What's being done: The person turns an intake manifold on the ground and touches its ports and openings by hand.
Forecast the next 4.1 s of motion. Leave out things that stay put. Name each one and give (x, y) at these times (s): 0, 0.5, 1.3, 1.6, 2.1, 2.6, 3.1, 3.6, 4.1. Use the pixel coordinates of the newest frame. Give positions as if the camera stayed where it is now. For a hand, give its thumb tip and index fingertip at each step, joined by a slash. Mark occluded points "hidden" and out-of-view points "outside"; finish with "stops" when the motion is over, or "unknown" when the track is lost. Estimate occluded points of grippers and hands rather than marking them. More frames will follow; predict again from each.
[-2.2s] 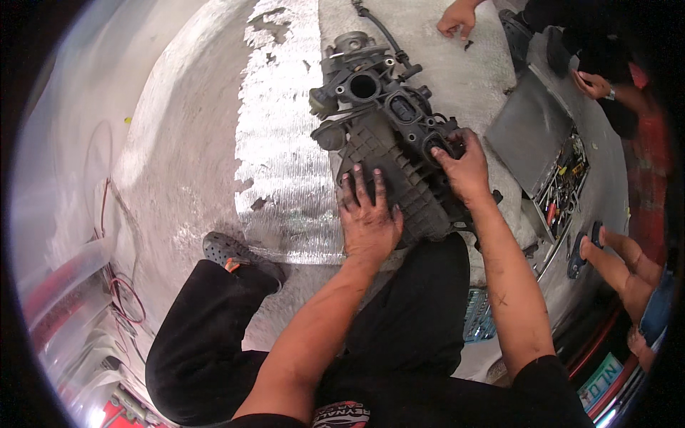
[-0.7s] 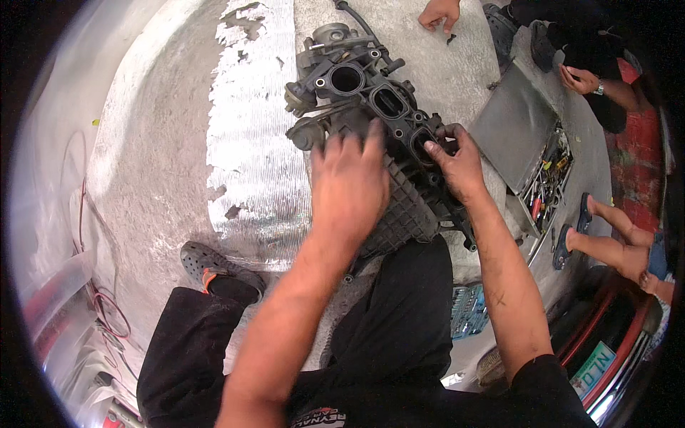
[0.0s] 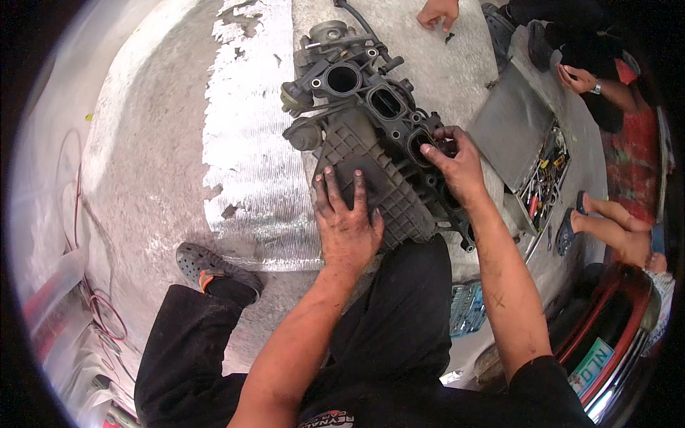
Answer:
left hand: (371, 211)/(357, 171) (369, 212)/(356, 171) (366, 209)/(353, 170) (365, 210)/(353, 170) (366, 211)/(352, 172) (364, 210)/(351, 171) (359, 211)/(344, 172) (360, 207)/(344, 169) (339, 240)/(316, 216)
right hand: (422, 150)/(434, 137) (412, 151)/(423, 129) (408, 151)/(418, 124) (412, 151)/(418, 126) (409, 154)/(422, 128) (412, 149)/(419, 126) (399, 152)/(412, 126) (404, 137)/(420, 116) (413, 221)/(439, 187)

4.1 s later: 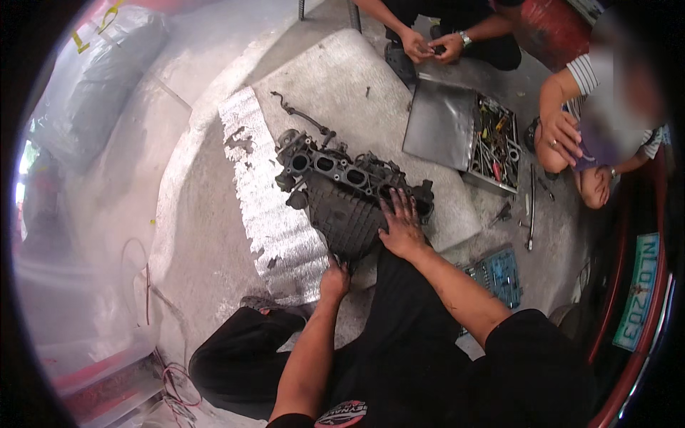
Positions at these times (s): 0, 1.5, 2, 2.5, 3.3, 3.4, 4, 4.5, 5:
left hand: (347, 263)/(328, 254) (346, 267)/(338, 263) (344, 278)/(336, 269) (306, 296)/(298, 271) (318, 322)/(313, 296) (316, 325)/(312, 299) (304, 317)/(300, 293) (311, 312)/(307, 286) (317, 309)/(313, 284)
right hand: (381, 227)/(385, 198) (385, 209)/(391, 191) (392, 210)/(393, 193) (390, 209)/(391, 197) (390, 211)/(390, 199) (389, 210)/(391, 199) (391, 210)/(394, 195) (398, 216)/(405, 195) (425, 207)/(433, 199)

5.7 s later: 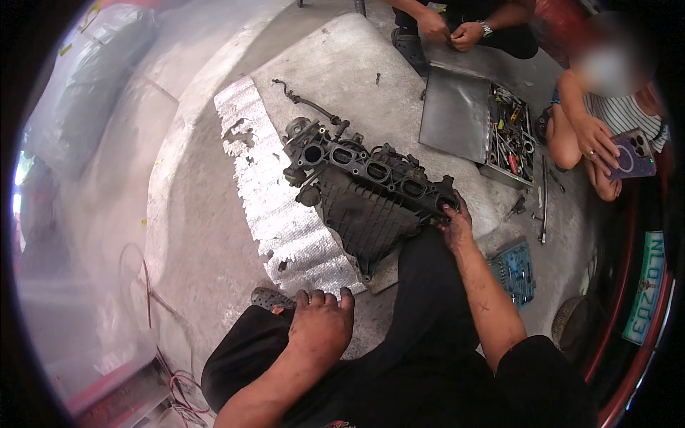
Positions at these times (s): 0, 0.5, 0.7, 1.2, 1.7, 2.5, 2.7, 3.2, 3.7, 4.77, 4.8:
black plastic intake manifold: (367, 194) (367, 194) (365, 194) (366, 195) (363, 195) (365, 191) (363, 189) (362, 190) (369, 193) (355, 203) (352, 204)
left hand: (346, 319)/(341, 293) (348, 325)/(342, 297) (349, 325)/(343, 298) (350, 326)/(345, 297) (351, 329)/(345, 300) (349, 328)/(343, 301) (349, 327)/(344, 301) (346, 333)/(344, 305) (348, 336)/(343, 303) stops
right hand: (443, 205)/(450, 190) (450, 179)/(462, 168) (422, 174)/(432, 176) (427, 178)/(433, 186) (404, 182)/(417, 164) (349, 175)/(347, 161) (347, 175)/(346, 157) (351, 178)/(352, 153) (329, 235)/(352, 214) (431, 197)/(448, 194) (429, 198)/(447, 195)

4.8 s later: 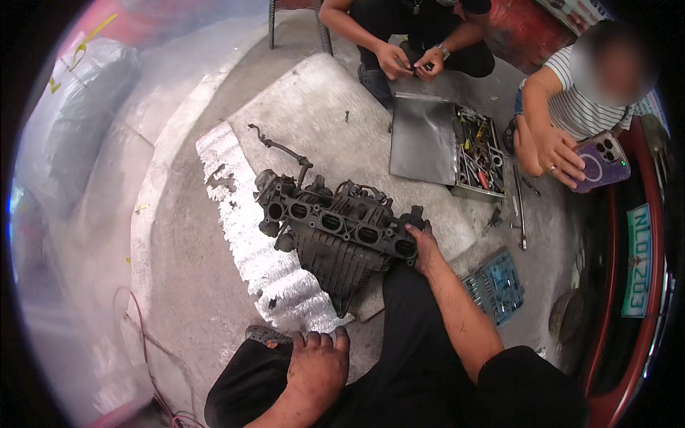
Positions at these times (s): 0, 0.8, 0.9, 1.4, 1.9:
black plastic intake manifold: (334, 238) (347, 223) stops
right hand: (405, 224)/(424, 218) (422, 207)/(424, 209) (423, 208)/(426, 212) (429, 211)/(428, 218) (429, 211)/(429, 218)

